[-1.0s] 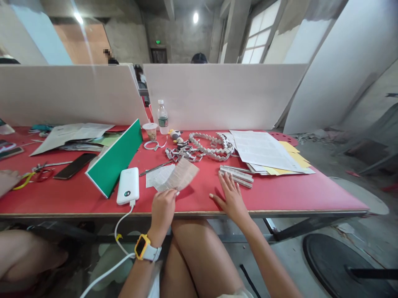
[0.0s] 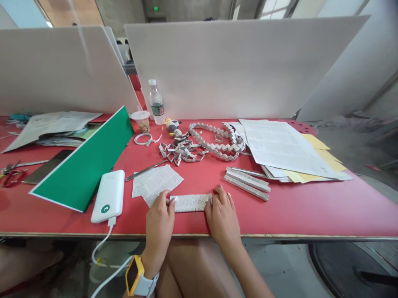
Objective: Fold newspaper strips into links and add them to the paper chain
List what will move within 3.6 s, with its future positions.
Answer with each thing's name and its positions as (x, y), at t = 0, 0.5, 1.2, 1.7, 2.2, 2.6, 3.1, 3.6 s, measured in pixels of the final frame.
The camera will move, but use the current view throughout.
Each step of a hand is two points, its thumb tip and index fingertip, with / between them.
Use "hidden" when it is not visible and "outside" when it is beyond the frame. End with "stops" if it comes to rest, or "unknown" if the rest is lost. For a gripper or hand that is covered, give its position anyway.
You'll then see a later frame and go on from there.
small newspaper strip: (190, 203) (192, 202) (189, 201) (194, 221) stops
left hand: (173, 200)/(171, 194) (173, 198)/(171, 192) (170, 197)/(169, 189) (185, 235)/(191, 226) (181, 225)/(186, 223) (179, 218)/(182, 216) (181, 216)/(180, 211) (176, 215)/(175, 204)
right hand: (210, 200)/(207, 198) (210, 199)/(208, 198) (197, 224)/(194, 204) (211, 234)/(205, 223) (205, 223)/(204, 229) (200, 212)/(208, 221) (201, 209)/(206, 218) (208, 208)/(210, 197)

